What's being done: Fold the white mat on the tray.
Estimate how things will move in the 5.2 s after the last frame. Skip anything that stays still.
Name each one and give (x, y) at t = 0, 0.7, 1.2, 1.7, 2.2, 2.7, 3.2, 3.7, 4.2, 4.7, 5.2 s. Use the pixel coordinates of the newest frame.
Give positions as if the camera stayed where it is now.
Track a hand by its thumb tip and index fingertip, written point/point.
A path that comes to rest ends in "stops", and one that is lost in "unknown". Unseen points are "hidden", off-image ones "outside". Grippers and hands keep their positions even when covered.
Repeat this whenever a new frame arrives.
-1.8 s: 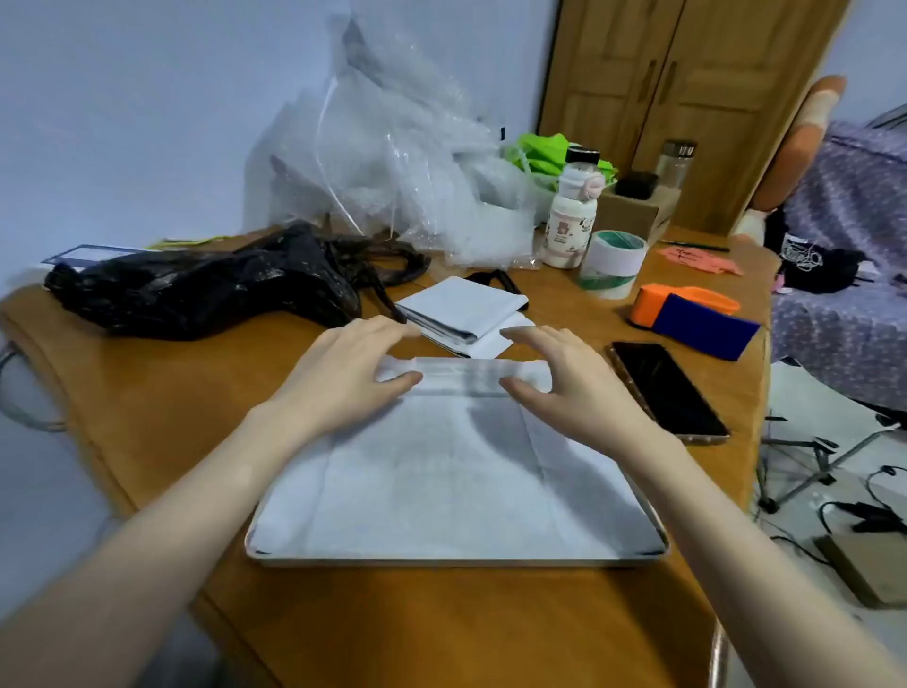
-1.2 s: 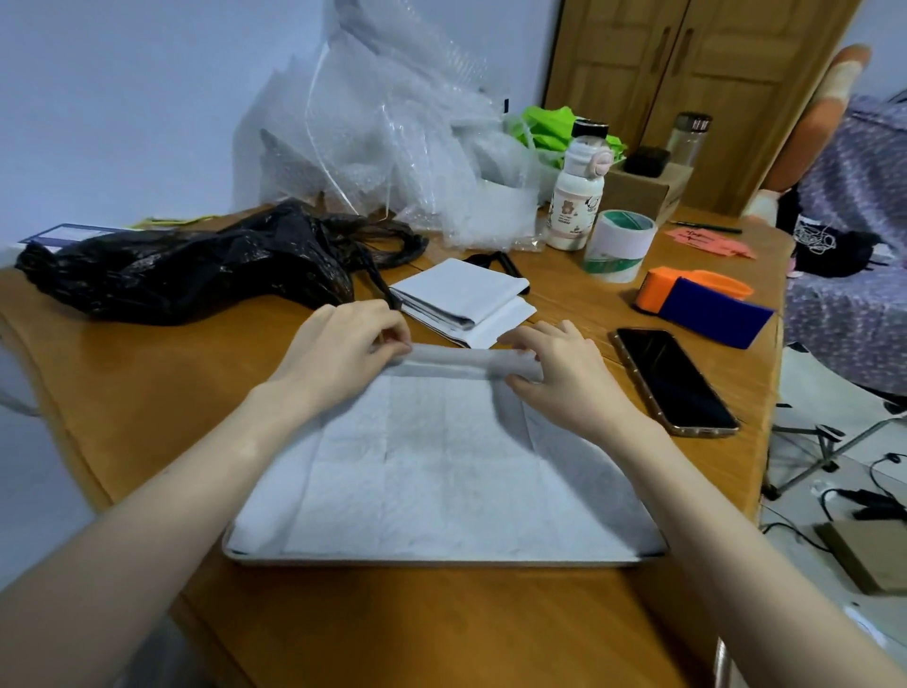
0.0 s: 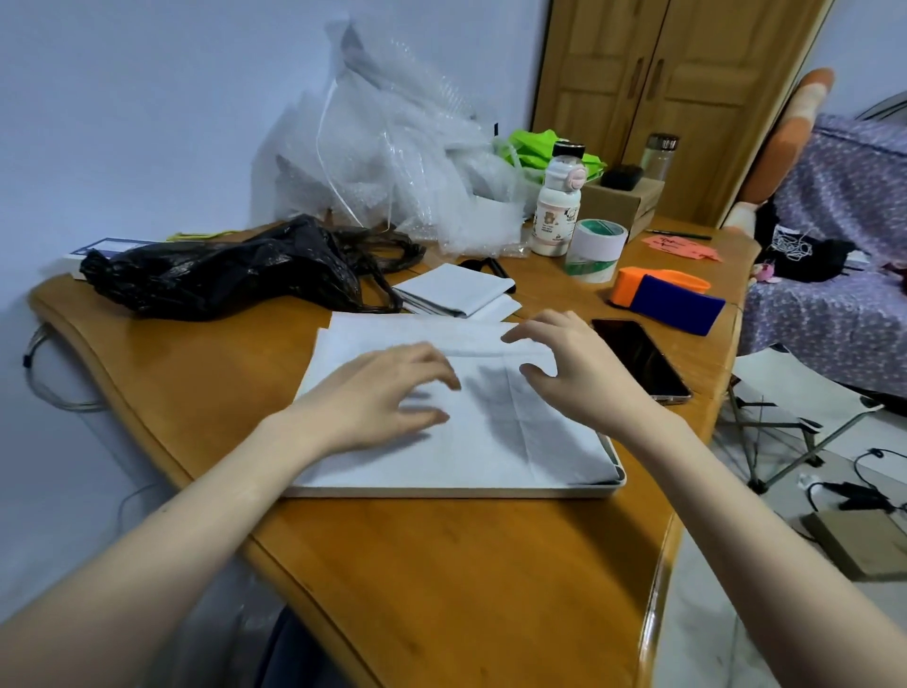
white mat: (461, 404) (448, 394) (447, 370) (440, 367) (448, 357) (480, 363) (425, 434) (413, 387) (405, 361) (420, 322) (390, 291)
left hand: (452, 415)/(460, 386) (447, 470)/(439, 475) (413, 419)/(438, 393) (322, 347)/(334, 337) (315, 302)/(331, 317) (410, 353)/(383, 315) (402, 410)/(408, 408) (374, 354)/(406, 380) (370, 325)/(392, 324) (368, 267)/(396, 289) (357, 280)/(358, 278)
right hand: (523, 362)/(502, 336) (450, 465)/(447, 440) (483, 401)/(472, 404) (523, 388)/(535, 390) (568, 342)/(562, 378) (546, 324)/(568, 230) (468, 393)/(451, 357) (408, 443)/(347, 392) (430, 371)/(431, 305) (465, 323)/(471, 302) (474, 318)/(488, 257)

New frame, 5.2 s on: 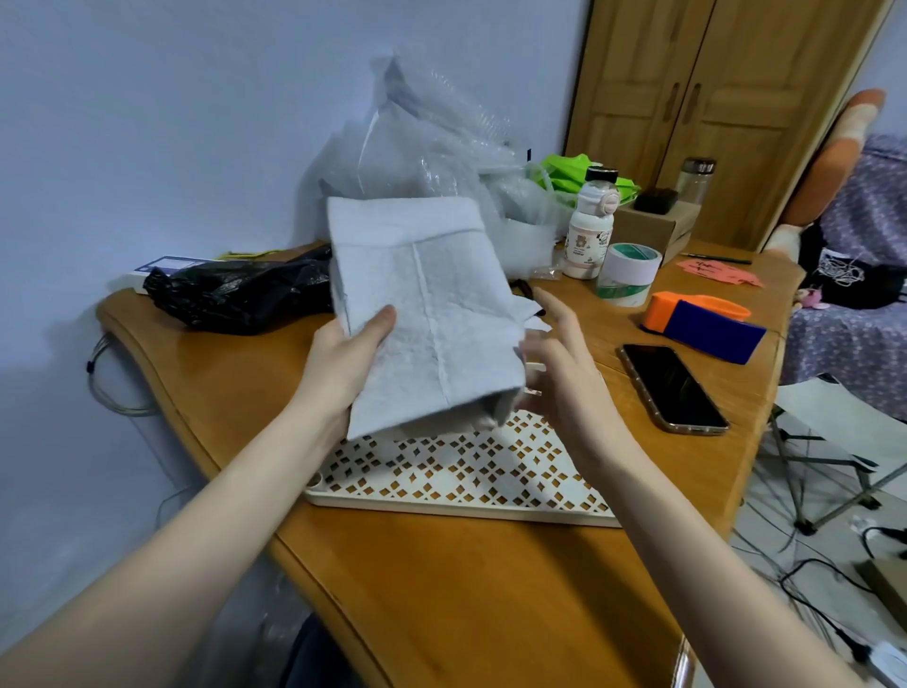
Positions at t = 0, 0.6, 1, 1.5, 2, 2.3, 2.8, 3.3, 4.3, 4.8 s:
white mat: (425, 315) (421, 296) (451, 311) (486, 316) (489, 388) (469, 391) (461, 373) (458, 361) stops
left hand: (394, 304)/(395, 301) (384, 281)/(392, 278) (415, 288)/(429, 288) (430, 322)/(453, 326) (391, 321)/(429, 356) (453, 364)/(417, 342) (457, 370)/(451, 344) (444, 362)/(447, 332) (383, 349)/(361, 352) (390, 318)/(419, 278)
right hand: (506, 344)/(521, 285) (496, 376)/(503, 298) (529, 305)/(515, 295) (534, 341)/(529, 307) (556, 338)/(558, 364) (498, 378)/(522, 326) (498, 349)/(554, 276) (498, 361)/(502, 307) (508, 321)/(519, 340) (487, 381)/(477, 349)

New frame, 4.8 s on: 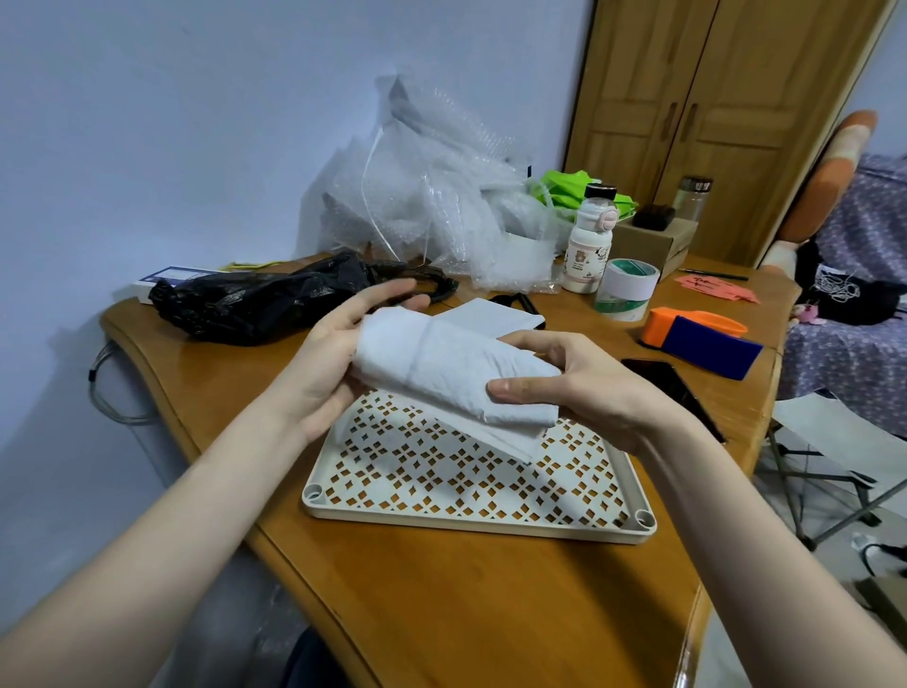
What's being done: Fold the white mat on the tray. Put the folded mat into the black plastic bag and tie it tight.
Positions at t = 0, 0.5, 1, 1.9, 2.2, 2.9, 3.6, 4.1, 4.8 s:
white mat: (453, 376) (434, 369) (394, 377) (420, 336) (430, 328) (427, 308) (431, 293) (382, 303) (391, 365)
black plastic bag: (276, 299) (276, 299) (276, 299) (276, 299) (287, 294) (296, 296) (329, 318) (308, 339) (277, 403)
left hand: (393, 333)/(422, 295) (412, 339)/(413, 322) (391, 333)/(388, 321) (358, 307)/(372, 292) (383, 318)/(393, 304) (320, 276)/(310, 258) (325, 310)/(349, 237) (226, 265)/(237, 257) (348, 363)/(344, 260)
right hand: (487, 396)/(477, 364) (461, 389)/(456, 364) (389, 352)/(407, 368) (422, 312)/(432, 326) (434, 304)/(440, 318) (430, 283)/(435, 291) (439, 268)/(445, 281) (387, 284)/(395, 291) (390, 338)/(400, 346)

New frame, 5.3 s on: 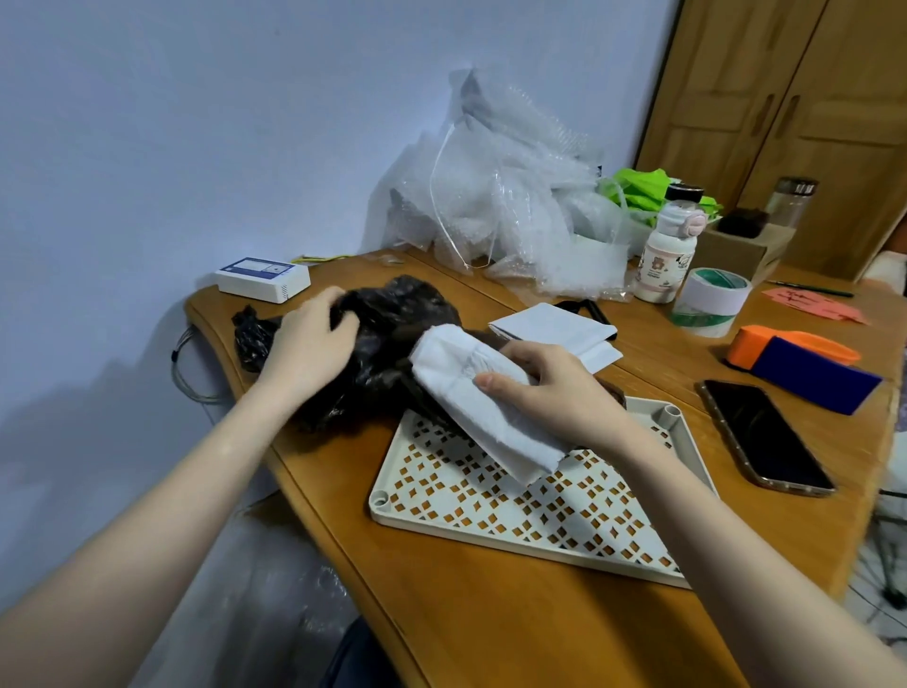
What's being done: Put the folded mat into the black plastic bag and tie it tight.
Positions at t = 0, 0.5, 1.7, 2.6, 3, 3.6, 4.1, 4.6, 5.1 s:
white mat: (479, 400) (451, 370) (369, 262) (363, 287) (416, 304) (416, 326) (423, 336) (409, 330) (433, 386)
black plastic bag: (371, 355) (379, 341) (365, 346) (398, 326) (446, 331) (441, 358) (441, 354) (453, 338) (461, 382)
left hand: (354, 303)/(363, 294) (409, 306)/(410, 291) (360, 255)/(359, 247) (333, 300)/(341, 284) (372, 316)/(382, 259) (320, 298)/(355, 264) (306, 244)/(327, 239) (365, 197)/(378, 159) (435, 226)/(444, 260)
right hand: (474, 372)/(485, 379) (456, 326)/(457, 343) (413, 340)/(472, 307) (548, 210)/(532, 223) (534, 244)/(526, 256) (541, 347)/(564, 294) (560, 314)/(578, 262) (602, 204)/(584, 194) (499, 252)/(502, 266)

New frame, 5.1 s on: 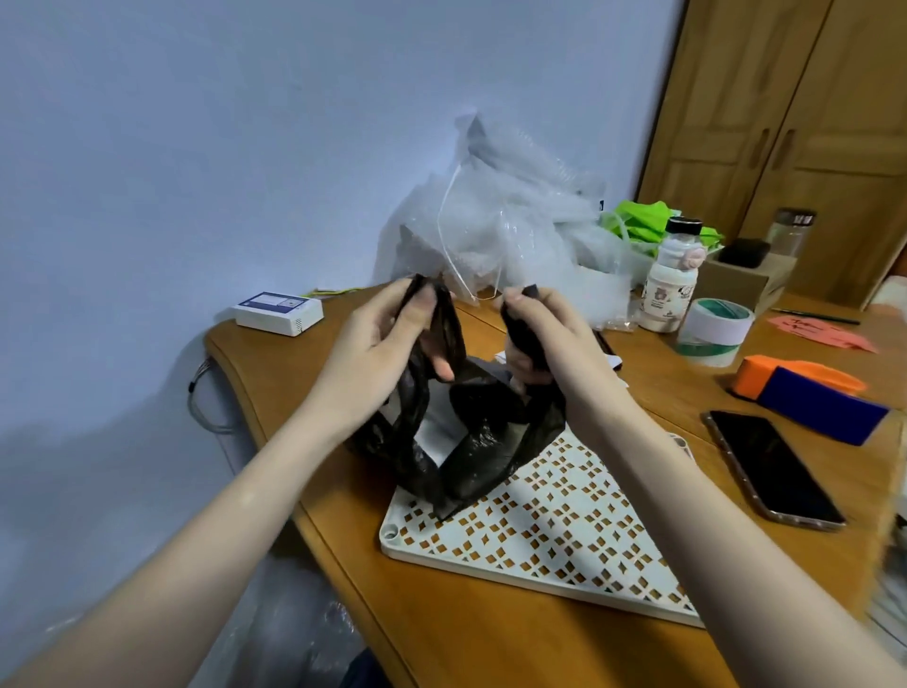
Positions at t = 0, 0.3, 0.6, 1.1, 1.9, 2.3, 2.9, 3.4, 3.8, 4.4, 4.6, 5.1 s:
white mat: (441, 423) (429, 446) (425, 449) hidden hidden hidden hidden hidden hidden hidden hidden hidden
black plastic bag: (468, 418) (457, 421) (451, 420) (442, 437) (447, 423) (452, 419) (448, 403) (469, 424) (524, 425) (524, 444) (529, 451) (527, 478)
left hand: (442, 277)/(450, 304) (466, 337)/(469, 340) (481, 348)/(482, 343) (531, 361)/(534, 369) (466, 359)/(491, 351) (468, 313)/(502, 330) (425, 330)/(429, 310) (507, 299)/(523, 290) (486, 385)/(467, 328) (470, 378)/(462, 343) (513, 419)/(508, 368) (512, 470)/(507, 414)
right hand: (502, 296)/(505, 308) (496, 339)/(475, 349) (480, 375)/(464, 312) (455, 372)/(440, 370) (480, 353)/(475, 385) (498, 342)/(509, 333) (576, 315)/(568, 323) (534, 347)/(526, 356) (633, 359)/(627, 394) (636, 395)/(630, 393) (632, 411)/(627, 412) (637, 439)/(626, 434)

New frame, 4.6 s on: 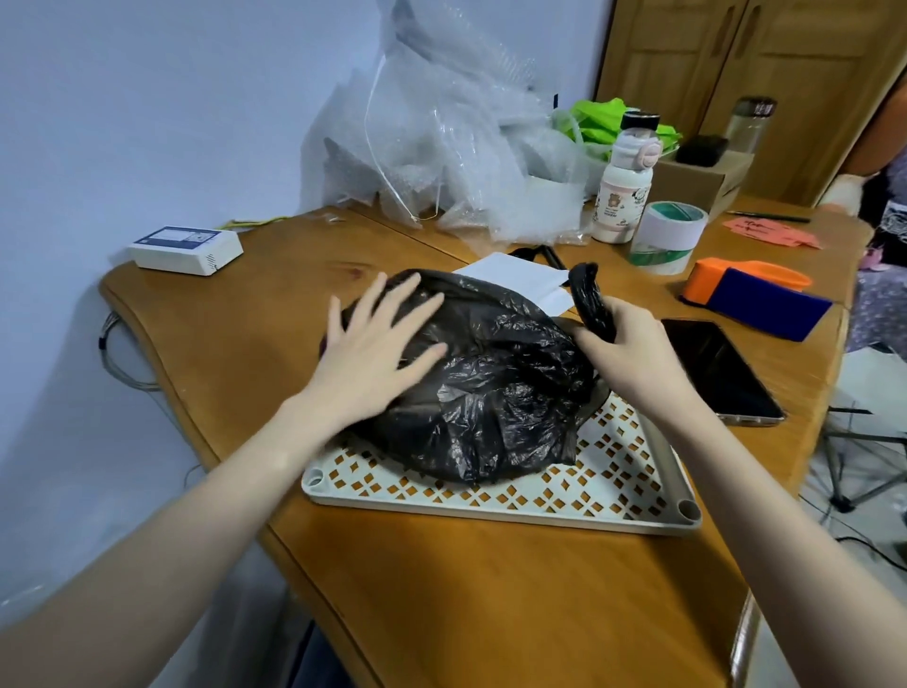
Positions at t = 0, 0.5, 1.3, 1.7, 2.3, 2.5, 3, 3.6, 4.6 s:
black plastic bag: (468, 377) (471, 406) (466, 400) (462, 402) (461, 390) (457, 387) (452, 386) (451, 395) (447, 398)
left hand: (447, 345)/(441, 289) (454, 399)/(448, 341) (519, 425)/(520, 349) (542, 299)/(544, 283) (512, 294)/(505, 300) (484, 282)/(486, 291) (452, 291)/(454, 300) (426, 356)/(435, 314) (427, 361)/(423, 334)
right hand: (576, 325)/(570, 326) (583, 354)/(572, 350) (573, 367)/(567, 371) (595, 342)/(585, 362) (593, 371)/(587, 378) (559, 390)/(565, 402) (573, 422)/(561, 417) (433, 362)/(437, 325) (434, 372)/(434, 330)

